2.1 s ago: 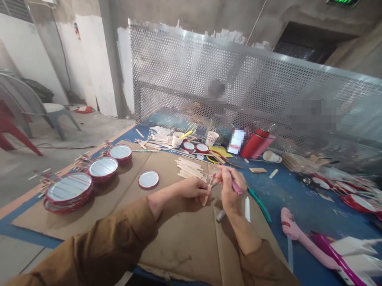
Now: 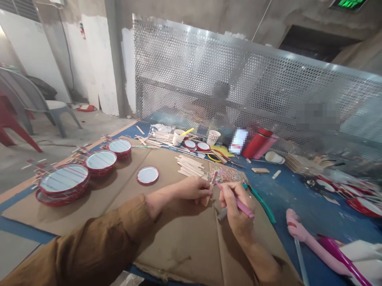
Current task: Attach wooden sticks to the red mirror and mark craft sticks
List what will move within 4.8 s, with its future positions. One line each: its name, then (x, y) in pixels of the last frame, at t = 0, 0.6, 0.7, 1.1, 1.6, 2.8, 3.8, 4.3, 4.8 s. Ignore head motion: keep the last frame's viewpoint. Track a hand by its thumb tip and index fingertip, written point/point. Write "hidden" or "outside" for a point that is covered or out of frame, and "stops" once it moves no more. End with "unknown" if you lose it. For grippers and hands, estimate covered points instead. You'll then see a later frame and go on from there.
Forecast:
pink marker: (241, 206) (235, 202) stops
right hand: (224, 185)/(222, 195) (219, 185)/(217, 192) (219, 185)/(217, 191) (219, 185)/(216, 189) (219, 186)/(216, 189) (221, 184)/(221, 186) (222, 184)/(221, 190) stops

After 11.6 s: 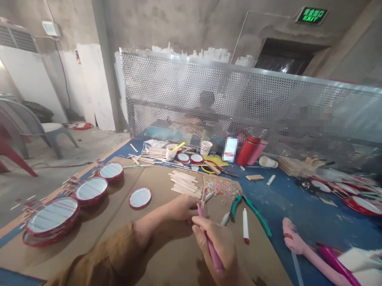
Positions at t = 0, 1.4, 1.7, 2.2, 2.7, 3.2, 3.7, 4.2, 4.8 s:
pink marker: (209, 241) (224, 219) (221, 221) (220, 221) (219, 220) (219, 221) (221, 221) stops
right hand: (196, 225)/(190, 220) (211, 202)/(209, 205) (208, 205)/(207, 212) (206, 206)/(206, 210) (207, 204)/(206, 208) stops

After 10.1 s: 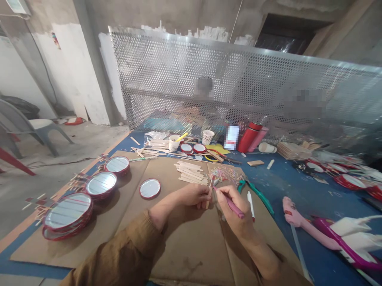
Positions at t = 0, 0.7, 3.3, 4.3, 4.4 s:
pink marker: (231, 204) (230, 205) hidden (221, 210) (225, 211)
wooden craft stick with red markings: (209, 192) (210, 192) (207, 193) (209, 183) (209, 182)

